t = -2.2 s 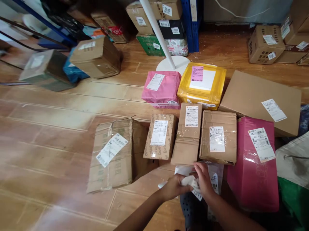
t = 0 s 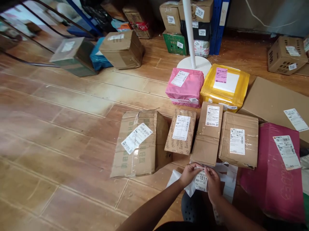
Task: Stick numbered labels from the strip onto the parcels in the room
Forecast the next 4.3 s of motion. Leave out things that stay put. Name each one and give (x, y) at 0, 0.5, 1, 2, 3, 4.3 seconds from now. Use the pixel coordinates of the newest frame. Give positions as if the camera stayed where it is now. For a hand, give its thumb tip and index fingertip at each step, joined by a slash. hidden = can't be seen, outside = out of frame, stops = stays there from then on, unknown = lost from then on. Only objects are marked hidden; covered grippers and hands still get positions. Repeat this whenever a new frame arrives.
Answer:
long white strip of numbered labels: (201, 182) (199, 182) (190, 178) (194, 182) (167, 197) (169, 184)
white sticker numbered 1011: (202, 178) (198, 168) (204, 168) hidden hidden hidden
white sticker numbered 1012: (201, 188) (201, 187) (183, 181) (182, 176) hidden hidden
left hand: (203, 169)/(202, 170) (201, 173)/(197, 171) (182, 170)/(179, 172) (178, 168)/(179, 168) (169, 189)/(168, 194) (149, 181)/(145, 188)
right hand: (205, 169)/(203, 168) (203, 166)/(205, 166) (207, 162)/(213, 168) (181, 168)/(182, 167) (184, 152)/(184, 153) (146, 186)/(152, 186)

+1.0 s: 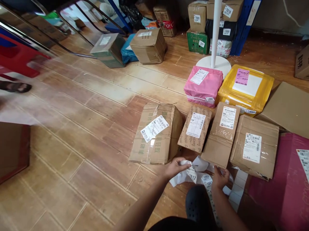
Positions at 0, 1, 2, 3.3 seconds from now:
long white strip of numbered labels: (199, 176) (203, 180) (176, 189) (178, 177)
left hand: (192, 166)/(188, 167) (190, 163)/(189, 164) (178, 182)/(176, 186) (160, 170)/(156, 176)
right hand: (216, 163)/(221, 170) (192, 164)/(192, 163) (194, 149)/(194, 150) (157, 174)/(162, 176)

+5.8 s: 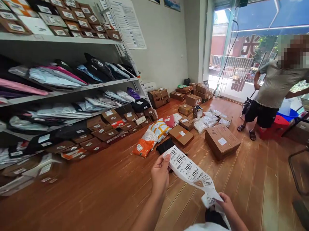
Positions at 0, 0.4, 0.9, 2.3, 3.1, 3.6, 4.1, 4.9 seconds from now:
long white strip of numbered labels: (196, 175) (191, 132) (187, 104) (177, 124) (172, 130) stops
white sticker numbered 1001: (172, 153) (166, 126) (186, 102) (171, 125) stops
white sticker numbered 1002: (179, 160) (171, 129) hidden hidden (171, 130) (167, 128) (169, 129) (169, 129)
left hand: (169, 155)/(168, 154) (164, 124)/(164, 127) (185, 100)/(185, 104) (174, 124)/(174, 127) (171, 129)/(170, 131) (166, 127)/(167, 128) (169, 128)/(169, 129) (166, 129)/(167, 131)
right hand: (213, 197)/(215, 199) (208, 139)/(211, 137) (188, 102)/(187, 103) (171, 124)/(171, 124) (172, 125)/(173, 124) (166, 127)/(167, 128) (169, 128)/(169, 129) (169, 129)/(169, 129)

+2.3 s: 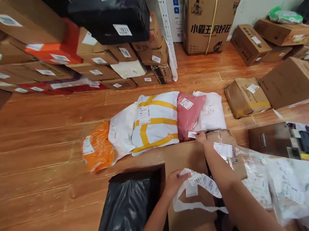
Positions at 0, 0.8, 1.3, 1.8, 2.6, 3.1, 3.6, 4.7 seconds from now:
long white strip of numbered labels: (203, 182) (178, 182) (176, 166) (181, 169) (175, 174) (175, 173) (176, 175) (171, 174)
white sticker numbered 1001: (192, 135) (197, 129) (194, 133) stops
white sticker numbered 1002: hidden (177, 173) (172, 152) (176, 155) (182, 139) (186, 138) hidden (184, 137)
left hand: (192, 173)/(188, 178) (176, 175)/(171, 175) (170, 153)/(173, 151) (176, 158)/(177, 156) (166, 160)/(165, 162) (156, 157)/(160, 155) (155, 156)/(160, 153) (161, 161)/(163, 158)
right hand: (194, 131)/(195, 131) (196, 130)/(199, 127) (169, 154)/(171, 151) (176, 158)/(178, 154) (183, 137)/(183, 138) (187, 136)/(187, 136) unknown

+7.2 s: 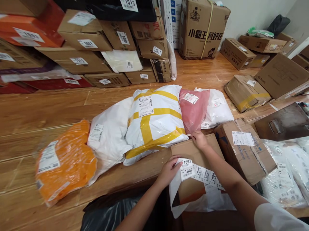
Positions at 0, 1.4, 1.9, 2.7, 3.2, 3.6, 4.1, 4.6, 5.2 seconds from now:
white sticker numbered 1001: (205, 124) (204, 123) (205, 123) (205, 125) (209, 126) (202, 136) (197, 134) (196, 142) (193, 135)
white sticker numbered 1002: hidden hidden hidden (213, 123) (215, 122) (216, 124) (205, 117) (200, 126) (198, 121)
left hand: (183, 162)/(184, 165) (181, 160)/(182, 161) (182, 159)/(182, 161) (183, 157)/(185, 158) (182, 157)/(185, 158) (182, 157)/(185, 157) (184, 157)/(187, 158) stops
right hand: (192, 135)/(191, 140) (206, 126)/(209, 120) (206, 126)/(210, 119) (209, 126)/(214, 120) (206, 125)/(212, 122) (209, 133)/(216, 128) (210, 125)/(208, 121) (203, 133)/(205, 130) (204, 130)/(205, 127)

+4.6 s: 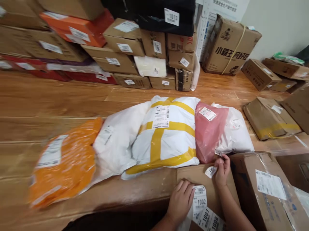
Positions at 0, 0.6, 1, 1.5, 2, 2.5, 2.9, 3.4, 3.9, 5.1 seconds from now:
long white strip of numbered labels: (206, 217) (210, 219) (212, 223) (214, 224) (210, 220) (210, 221) (212, 223) (205, 215) (199, 205) (204, 215)
white sticker numbered 1001: (211, 171) (208, 161) (211, 168) (214, 183) (215, 171) (215, 172) (221, 170) (207, 173) (203, 173) (208, 173)
white sticker numbered 1002: (219, 153) (219, 145) (205, 147) (198, 164) (221, 186) (222, 184) (230, 187) (220, 184) (218, 181) (220, 184)
left hand: (193, 189)/(194, 191) (194, 189)/(195, 192) (195, 188)/(196, 189) (195, 188)/(196, 190) (193, 188)/(194, 191) (193, 188)/(194, 192) (200, 193)/(198, 194) (194, 179)/(196, 181) (188, 184)/(193, 182) (197, 184)/(197, 184)
right hand: (220, 160)/(221, 156) (223, 158)/(222, 152) (222, 145)/(210, 152) (212, 148)/(204, 163) (216, 159)/(213, 175) (215, 157)/(212, 174) (218, 159)/(218, 173) (213, 158)/(209, 174) (210, 158)/(206, 175) (211, 160)/(208, 174)

